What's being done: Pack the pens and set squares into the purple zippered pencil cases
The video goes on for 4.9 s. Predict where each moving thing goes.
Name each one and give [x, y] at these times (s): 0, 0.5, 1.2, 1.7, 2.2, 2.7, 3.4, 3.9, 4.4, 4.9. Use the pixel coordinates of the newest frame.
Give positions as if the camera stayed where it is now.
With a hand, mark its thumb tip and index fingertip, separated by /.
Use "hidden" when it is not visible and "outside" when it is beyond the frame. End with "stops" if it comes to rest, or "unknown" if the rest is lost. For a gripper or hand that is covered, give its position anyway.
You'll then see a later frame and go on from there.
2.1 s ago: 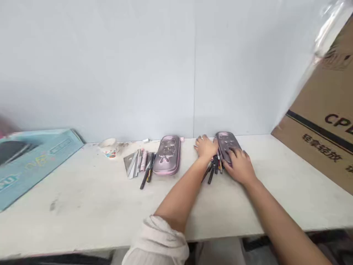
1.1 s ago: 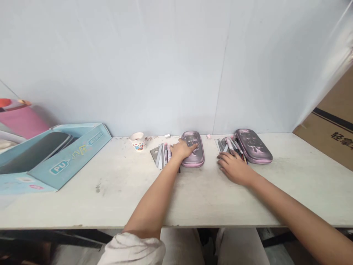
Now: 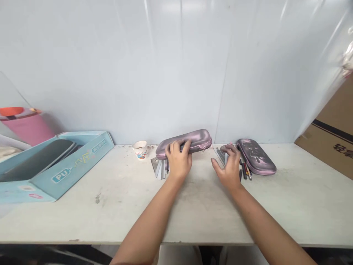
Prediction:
purple pencil case with shiny cartoon lid: [184, 144] [190, 149] [208, 145] [198, 145] [198, 142] [200, 154] [200, 155] [203, 155] [214, 160] [216, 163]
left hand: [190, 151]/[191, 140] [194, 158]/[200, 148] [201, 151]/[196, 140] [190, 150]/[187, 147] [185, 146]/[189, 148] [199, 150]/[194, 149] [203, 154]/[195, 149] [192, 153]/[190, 147] [206, 167]/[201, 159] [176, 166]/[173, 158]
right hand: [215, 160]/[221, 150] [215, 162]/[212, 159] [225, 153]/[223, 155] unknown

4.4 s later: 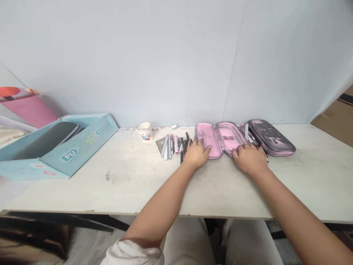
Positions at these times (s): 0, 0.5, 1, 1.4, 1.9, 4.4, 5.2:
thick pale pink tube-shaped pen: [176, 144] [175, 142] [186, 144] [181, 150] [164, 149] hidden [223, 142]
left hand: [212, 147]/[206, 139] [180, 147]/[177, 140] [188, 139]/[189, 148] [185, 135]/[187, 144] [153, 129]/[163, 133] unknown
right hand: [234, 150]/[239, 151] [211, 148]/[214, 148] [183, 130]/[183, 136] [181, 134]/[178, 134] [175, 139]/[177, 138] [199, 152]/[195, 149] [230, 139]/[230, 139]

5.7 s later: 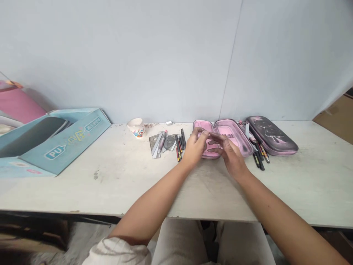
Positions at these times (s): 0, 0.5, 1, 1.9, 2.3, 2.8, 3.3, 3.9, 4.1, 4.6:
thick pale pink tube-shaped pen: [206, 137] [189, 141] [192, 141] [241, 142] [239, 142] stops
black marker pen: [183, 138] [183, 138] [183, 138] [183, 138] [182, 139] [180, 139] [181, 137] [219, 135] [238, 136] [233, 144]
slim white pen with pink cap: [162, 142] [162, 142] [162, 142] [162, 142] [162, 142] [162, 142] [162, 142] [162, 142] [162, 142] [177, 140]
left hand: [206, 132]/[205, 135] [181, 125]/[193, 130] [183, 125]/[196, 130] [249, 142]/[248, 143] [189, 140]/[191, 136] [178, 143]/[179, 142] [181, 139]/[179, 142] [223, 139]/[222, 144] [238, 140]/[237, 145] [176, 136]/[171, 133]
right hand: [225, 141]/[212, 137] [210, 150]/[201, 153] [212, 149]/[205, 153] [241, 139]/[245, 138] [223, 145]/[225, 142] [181, 146]/[184, 144] [185, 145]/[186, 143] [224, 144]/[225, 141] [239, 142]/[241, 141] [237, 144]/[239, 143]

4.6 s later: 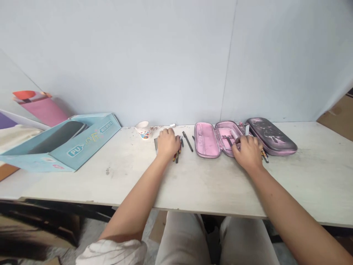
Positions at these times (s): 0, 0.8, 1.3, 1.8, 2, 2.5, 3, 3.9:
slim white pen with pink cap: [179, 140] [205, 136] [215, 135] [212, 139] [203, 138] [207, 132] [208, 133] [196, 144]
grey translucent protractor: [175, 142] [175, 142] [175, 142] [175, 142] [175, 142] hidden hidden [189, 145]
left hand: [178, 137]/[174, 134] [204, 140]/[206, 145] [219, 135]/[221, 138] [217, 139]/[221, 142] [207, 133]/[209, 137] [198, 128]/[198, 131] [200, 131]/[198, 132] [183, 131]/[181, 133]
right hand: [236, 143]/[239, 142] [208, 129]/[207, 126] [218, 127]/[216, 123] [221, 127]/[217, 126] [231, 124]/[231, 124] [215, 134]/[214, 129] [213, 136]/[215, 134] [199, 151]/[197, 148]

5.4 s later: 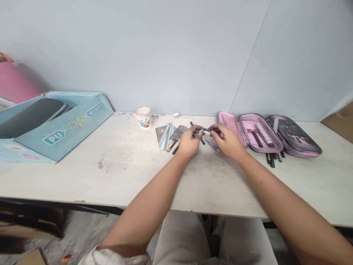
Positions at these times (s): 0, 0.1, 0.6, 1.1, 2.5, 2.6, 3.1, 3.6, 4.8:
slim white pen with pink cap: [212, 144] [212, 144] [212, 144] hidden [212, 136] [213, 135] [215, 132] [214, 133] [215, 126]
short black pen cap: [206, 130] [202, 132] [207, 139] [209, 133] hidden hidden hidden hidden hidden
left hand: [202, 134]/[204, 130] [202, 132]/[204, 130] [207, 141]/[212, 137] [208, 141]/[215, 136] [202, 139]/[205, 132] [203, 139]/[206, 134] [204, 138]/[207, 134] [204, 139]/[208, 134] [217, 134]/[220, 131]
right hand: [213, 133]/[208, 131] [214, 135]/[209, 135] [218, 135]/[213, 135] [209, 138]/[211, 126] [222, 129]/[221, 136] [224, 127]/[224, 138] [224, 130]/[221, 131] [225, 131]/[222, 134] [228, 126]/[227, 140]

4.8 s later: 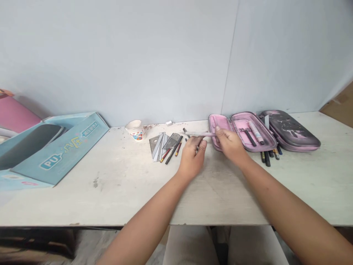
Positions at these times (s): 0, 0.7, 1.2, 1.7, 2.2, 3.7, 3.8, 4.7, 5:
slim white pen with pink cap: [201, 134] [215, 143] [217, 144] [246, 117] [256, 128] [255, 132] stops
short black pen cap: hidden [188, 141] [188, 141] [188, 141] [188, 141] [210, 137] [227, 131] [250, 134] hidden
left hand: [205, 141]/[209, 137] [215, 152]/[210, 155] [217, 150]/[217, 162] [242, 136]/[242, 134] [258, 138]/[252, 134] [212, 136]/[212, 135] [230, 134]/[230, 129] [205, 136]/[205, 134] [194, 143]/[196, 142]
right hand: [214, 132]/[217, 146] [235, 120]/[241, 117] [221, 129]/[214, 134] [245, 120]/[241, 124] [261, 125]/[263, 126] [213, 142]/[213, 138] [230, 137]/[231, 133] [248, 136]/[249, 135] [209, 145]/[210, 144]

